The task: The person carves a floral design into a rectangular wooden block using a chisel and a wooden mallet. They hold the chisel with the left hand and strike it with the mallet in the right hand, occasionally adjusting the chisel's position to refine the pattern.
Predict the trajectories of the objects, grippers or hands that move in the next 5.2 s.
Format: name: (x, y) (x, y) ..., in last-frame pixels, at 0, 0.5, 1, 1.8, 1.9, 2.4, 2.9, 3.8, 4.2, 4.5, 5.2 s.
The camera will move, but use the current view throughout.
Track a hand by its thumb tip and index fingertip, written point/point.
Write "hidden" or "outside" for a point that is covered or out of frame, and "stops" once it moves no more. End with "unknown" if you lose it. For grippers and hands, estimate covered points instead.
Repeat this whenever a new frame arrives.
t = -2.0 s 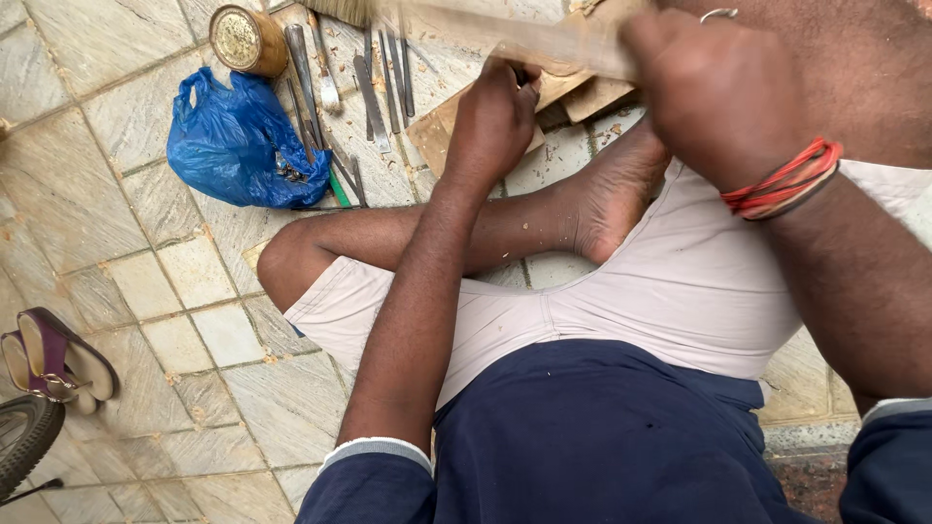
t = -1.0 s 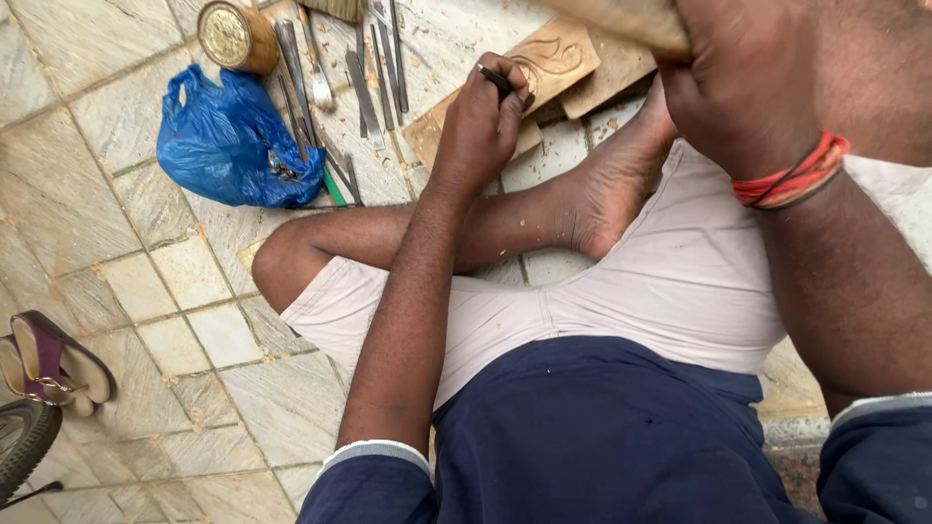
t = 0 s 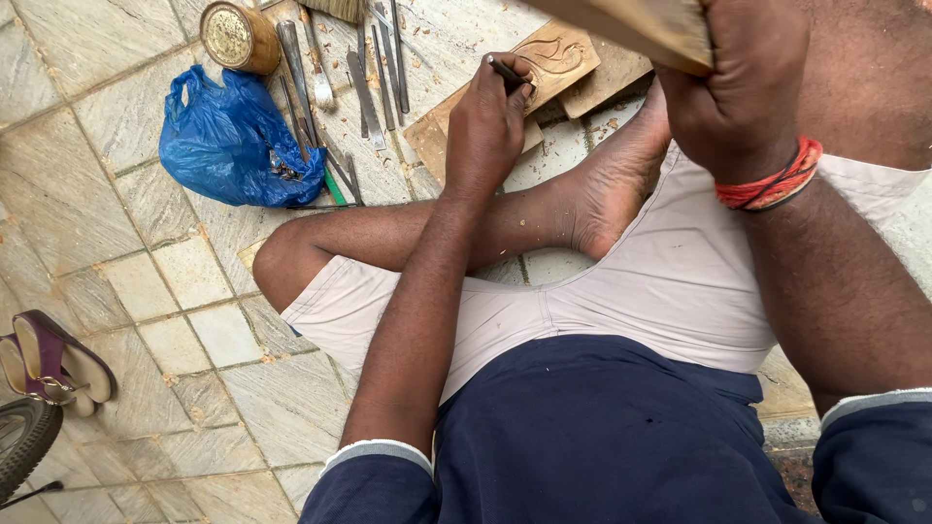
flat wooden mallet stick: (641, 26) (656, 33) (651, 22) (487, 63) (584, 26) (658, 25) (533, 25) (449, 52) (492, 20) (476, 23) (635, 25)
thick dark metal chisel: (507, 71) (506, 71) (512, 71) (507, 60) (506, 59) (474, 98) (486, 89) (494, 79) (497, 75) (503, 84) (481, 81)
left hand: (525, 89)/(516, 70) (526, 85)/(515, 71) (528, 85)/(523, 68) (524, 81)/(513, 75) (527, 75)/(511, 60) (497, 88)/(491, 85) (514, 80)/(506, 82) (517, 85)/(514, 82) (514, 89)/(511, 78) (519, 90)/(519, 85) (508, 78)/(507, 76)
right hand: (648, 42)/(656, 33) (637, 44)/(636, 48) (643, 31)/(642, 28) (640, 46)/(632, 35) (642, 48)/(635, 44) (651, 34)/(655, 35) (637, 51)/(631, 24) (616, 49)/(613, 43) (640, 37)/(629, 33) (662, 41)/(649, 16) (635, 46)/(635, 25)

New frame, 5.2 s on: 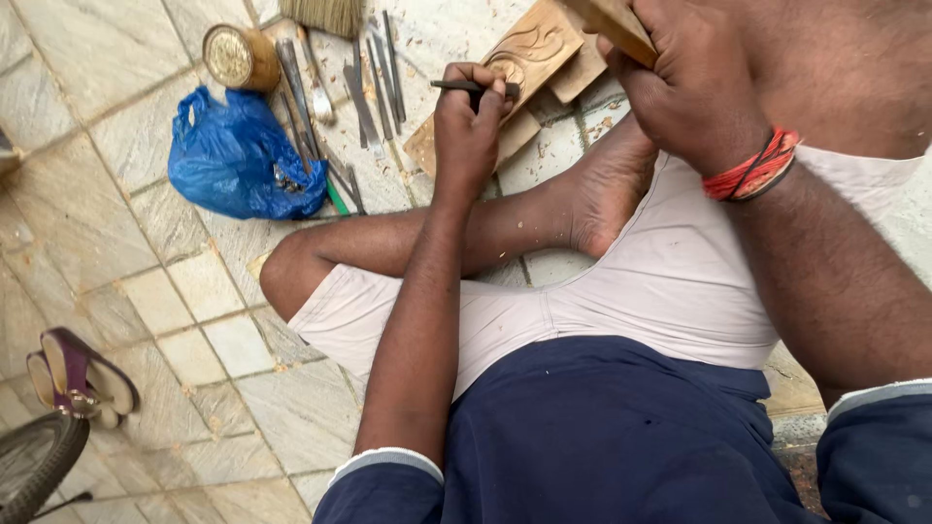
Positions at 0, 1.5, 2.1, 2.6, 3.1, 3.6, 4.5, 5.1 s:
flat wooden mallet stick: (612, 25) (480, 64) (587, 9) outside outside outside outside outside
thick dark metal chisel: (473, 87) hidden (452, 88) (428, 108) (403, 127) stops
thin metal chisel: (398, 55) (398, 55) (398, 55) (400, 95) (402, 128) (404, 157) (470, 46) (485, 33)
left hand: (496, 83)/(496, 81) (516, 89)/(503, 77) (487, 72)/(482, 66) (413, 91)/(406, 75) (412, 74)/(403, 91) (422, 141)/(413, 151) (493, 69)/(490, 53) (506, 67)/(504, 50)
right hand: (613, 45)/(611, 25) (542, 118)/(508, 42) (605, 70)/outside (653, 12)/outside (646, 17)/outside (670, 31)/outside (688, 50)/outside (630, 59)/outside

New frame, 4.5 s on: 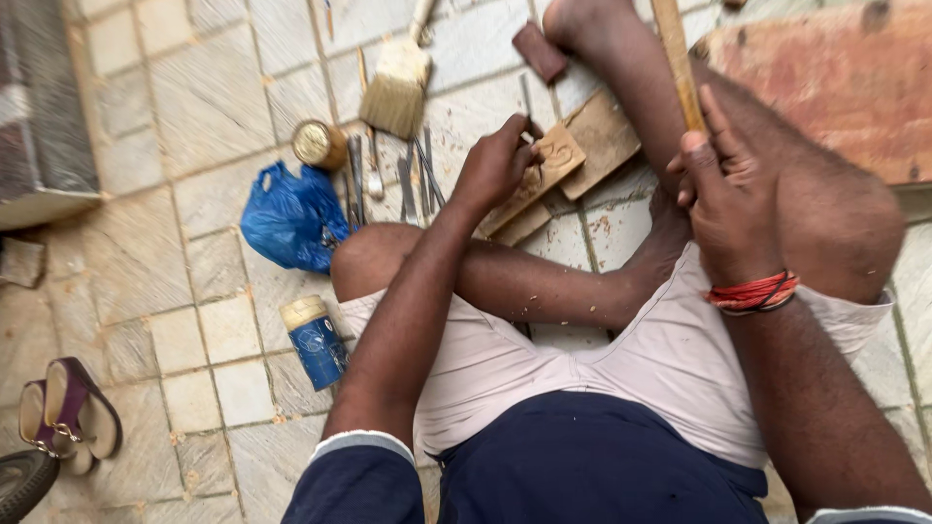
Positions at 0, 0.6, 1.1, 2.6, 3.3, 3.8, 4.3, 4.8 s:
flat wooden mallet stick: (677, 61) (634, 92) (654, 84) hidden (615, 90) (646, 93) (678, 96) (660, 92)
thin metal chisel: (527, 114) (546, 110) (549, 111) (529, 113) (540, 109) (540, 133) (488, 144) (434, 128)
left hand: (535, 145)/(534, 134) (545, 145)/(545, 133) (544, 145)/(542, 137) (540, 144)/(537, 128) (539, 147)/(542, 133) (544, 165)/(540, 160) (520, 163)/(516, 156) (442, 144)/(442, 128)
right hand: (687, 140)/(700, 92) (644, 138)/(668, 88) (638, 107)/(643, 90) (664, 82)/(667, 113) (636, 102)/(640, 92) (681, 92)/(686, 99) (666, 100)/(669, 105) (671, 116)/(670, 88)

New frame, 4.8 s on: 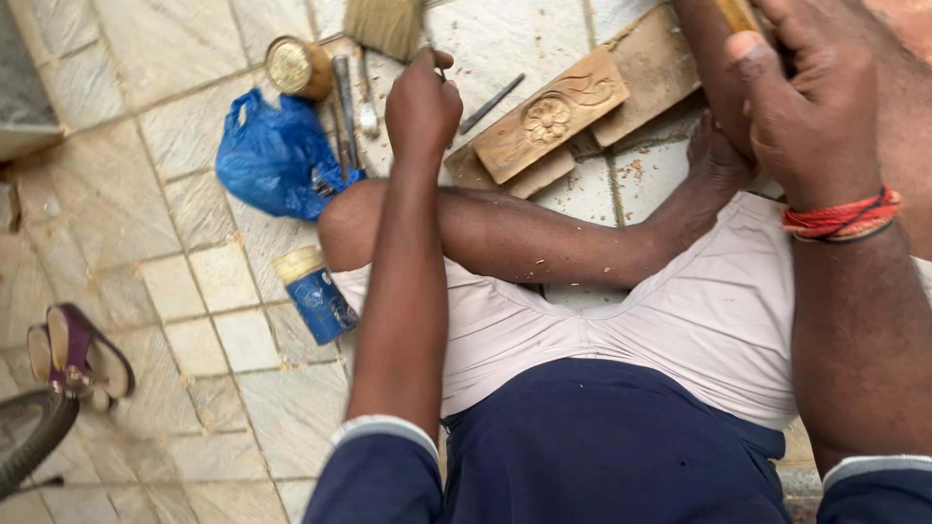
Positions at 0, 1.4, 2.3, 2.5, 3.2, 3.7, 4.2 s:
flat wooden mallet stick: (737, 16) (720, 31) (548, 74) (522, 80) hidden hidden (737, 52)
thick dark metal chisel: (492, 103) (522, 119) (530, 105) (540, 110) (541, 93) (516, 85) (548, 108)
thin metal chisel: (440, 67) (486, 51) stops
left hand: (446, 84)/(445, 63) (536, 109)/(527, 107) (547, 104)/(538, 102) (549, 105)/(537, 97) (560, 109)/(552, 100) (549, 94)/(544, 91) (563, 115)/(557, 109)
right hand: (749, 49)/(748, 9) (731, 48)/(727, 24) (671, 40)/(678, 62) (613, 109)/(616, 73) (623, 109)/(612, 62) (707, 38)/(710, 54) (698, 58)/(705, 68)

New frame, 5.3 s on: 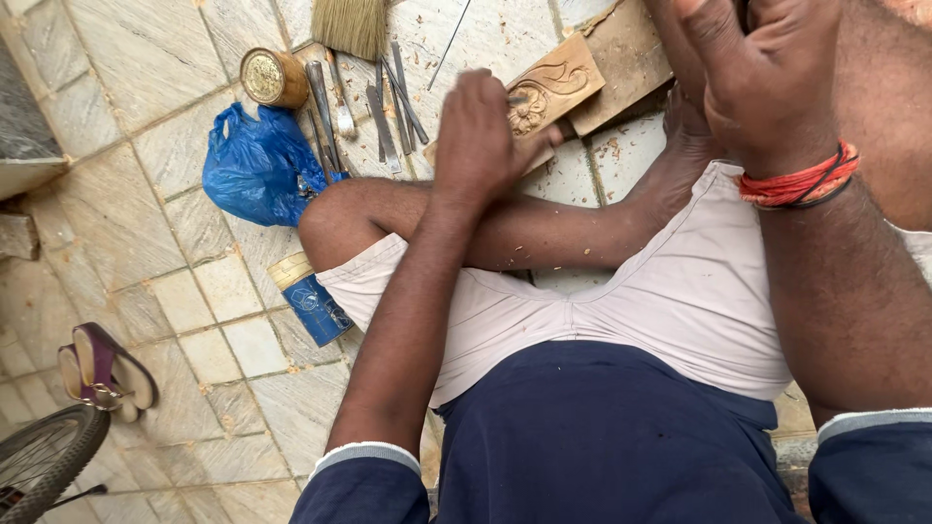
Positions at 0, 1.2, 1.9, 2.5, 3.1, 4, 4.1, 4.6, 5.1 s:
flat wooden mallet stick: hidden outside outside (636, 99) (581, 197) (599, 242) (605, 243) (606, 251) (607, 261)
thick dark metal chisel: (514, 99) (469, 121) stops
thin metal chisel: hidden (447, 10) (455, 52) (469, 139) (503, 155) (557, 181) (561, 184) (566, 178) (571, 181)
left hand: (534, 127)/(493, 88) (458, 49)/(439, 51) (466, 57)/(451, 40) (500, 124)/(490, 126) (538, 161)/(550, 155) (546, 170)/(562, 163) (544, 169)/(560, 160) (552, 159)/(571, 144) (552, 162)/(574, 135)
right hand: (678, 10)/(677, 26) outside outside outside (696, 152)/(730, 129) (673, 142)/(712, 141) (684, 129)/(721, 128) (682, 150)/(691, 149) (654, 150)/(697, 135)

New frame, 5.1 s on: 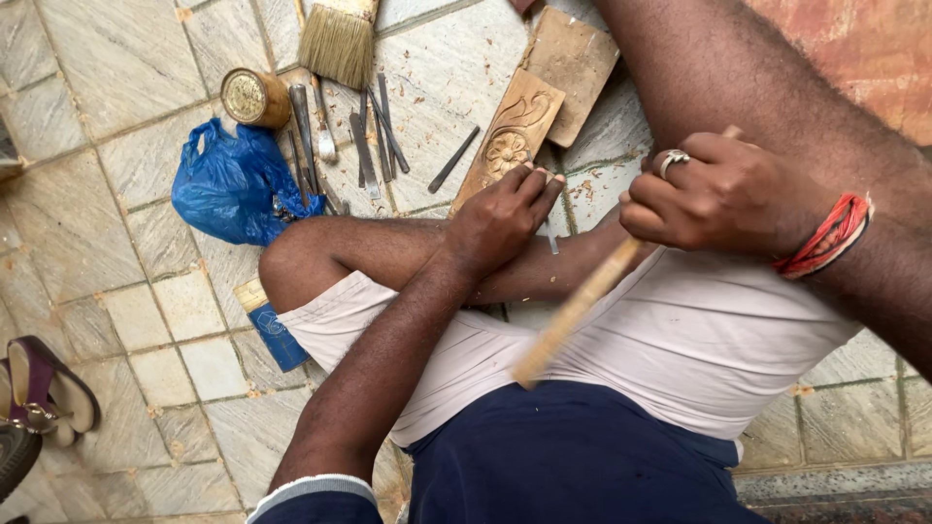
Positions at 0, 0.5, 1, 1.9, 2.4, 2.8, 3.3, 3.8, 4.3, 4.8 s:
flat wooden mallet stick: (585, 301) (583, 302) (563, 242) (580, 318) (577, 297) (553, 255) (713, 76) (413, 95) (461, 130) (382, 82)
thin metal chisel: (549, 227) (552, 229) (550, 229) (547, 229) (540, 232) (504, 191) (459, 140) hidden hidden hidden
left hand: (535, 200)/(556, 176) (535, 198)/(554, 176) (519, 162)/(534, 151) (536, 199)/(550, 178) (527, 204)/(545, 181) (527, 181)/(546, 171) (501, 137)/(497, 139) (511, 147)/(504, 139) stops
right hand: (631, 196)/(672, 185) (641, 198)/(681, 189) (658, 164)/(688, 171) (635, 207)/(666, 204) (638, 204)/(674, 199) (639, 189)/(676, 195) (701, 117)/(737, 72) (560, 165)/(541, 113) (546, 151)/(498, 114) (538, 164)/(499, 106)

